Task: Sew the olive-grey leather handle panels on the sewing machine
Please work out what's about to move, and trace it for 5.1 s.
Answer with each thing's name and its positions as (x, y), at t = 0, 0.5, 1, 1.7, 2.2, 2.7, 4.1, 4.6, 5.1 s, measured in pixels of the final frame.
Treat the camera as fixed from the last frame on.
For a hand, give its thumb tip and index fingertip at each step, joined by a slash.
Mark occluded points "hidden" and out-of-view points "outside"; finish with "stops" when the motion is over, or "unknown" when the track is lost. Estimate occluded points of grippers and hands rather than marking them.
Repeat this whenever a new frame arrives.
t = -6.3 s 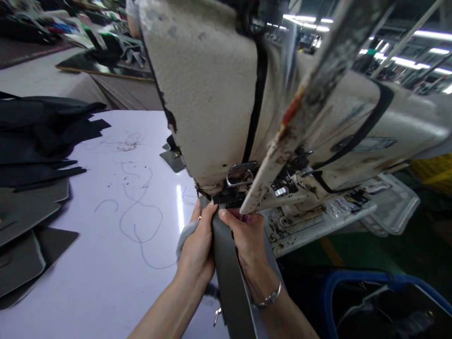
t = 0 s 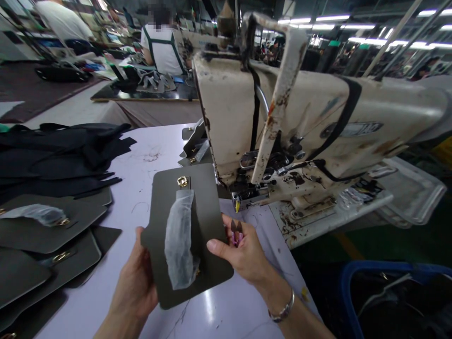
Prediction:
olive-grey leather panel with wrapped handle: (185, 235) (196, 214) (198, 198) (198, 182) (198, 182) (196, 179) (167, 209) (169, 243) (209, 224)
pink thread snips: (237, 234) (248, 220) (258, 222) (255, 209) (252, 213) (245, 213) (247, 214) (253, 216) (260, 212)
right hand: (207, 245)/(204, 220) (222, 227)/(215, 219) (232, 221)/(233, 236) (234, 199)/(228, 212) (231, 201)/(225, 215) (230, 198)/(222, 212) (232, 201)/(236, 219) (238, 209)/(245, 228) (245, 204)/(246, 218)

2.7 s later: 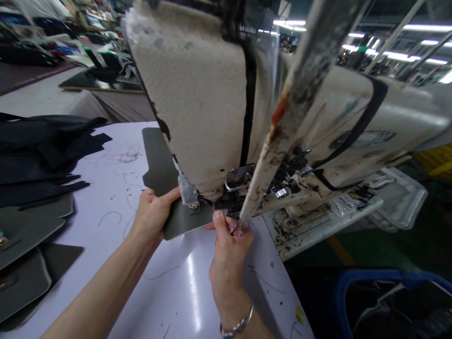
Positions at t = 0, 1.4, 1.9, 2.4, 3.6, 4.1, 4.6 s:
olive-grey leather panel with wrapped handle: hidden hidden (167, 205) (167, 205) (177, 184) (157, 157) (157, 157)
olive-grey leather panel with wrapped handle: (178, 188) (137, 228) (139, 271) (190, 247) (172, 246) (172, 246) (186, 251)
pink thread snips: (235, 228) (238, 230) (245, 232) (253, 229) (185, 227) (257, 233) (247, 228)
left hand: (189, 190)/(182, 184) (173, 249)/(177, 231) (183, 278)/(182, 254) (216, 297)/(223, 313) (162, 180)/(169, 174) (209, 252)/(209, 255) (209, 259)/(220, 273)
right hand: (218, 211)/(208, 228) (221, 215)/(225, 236) (227, 224)/(235, 247) (235, 220)/(236, 236) (194, 205)/(177, 211) (236, 231)/(240, 228) (230, 225)/(235, 242)

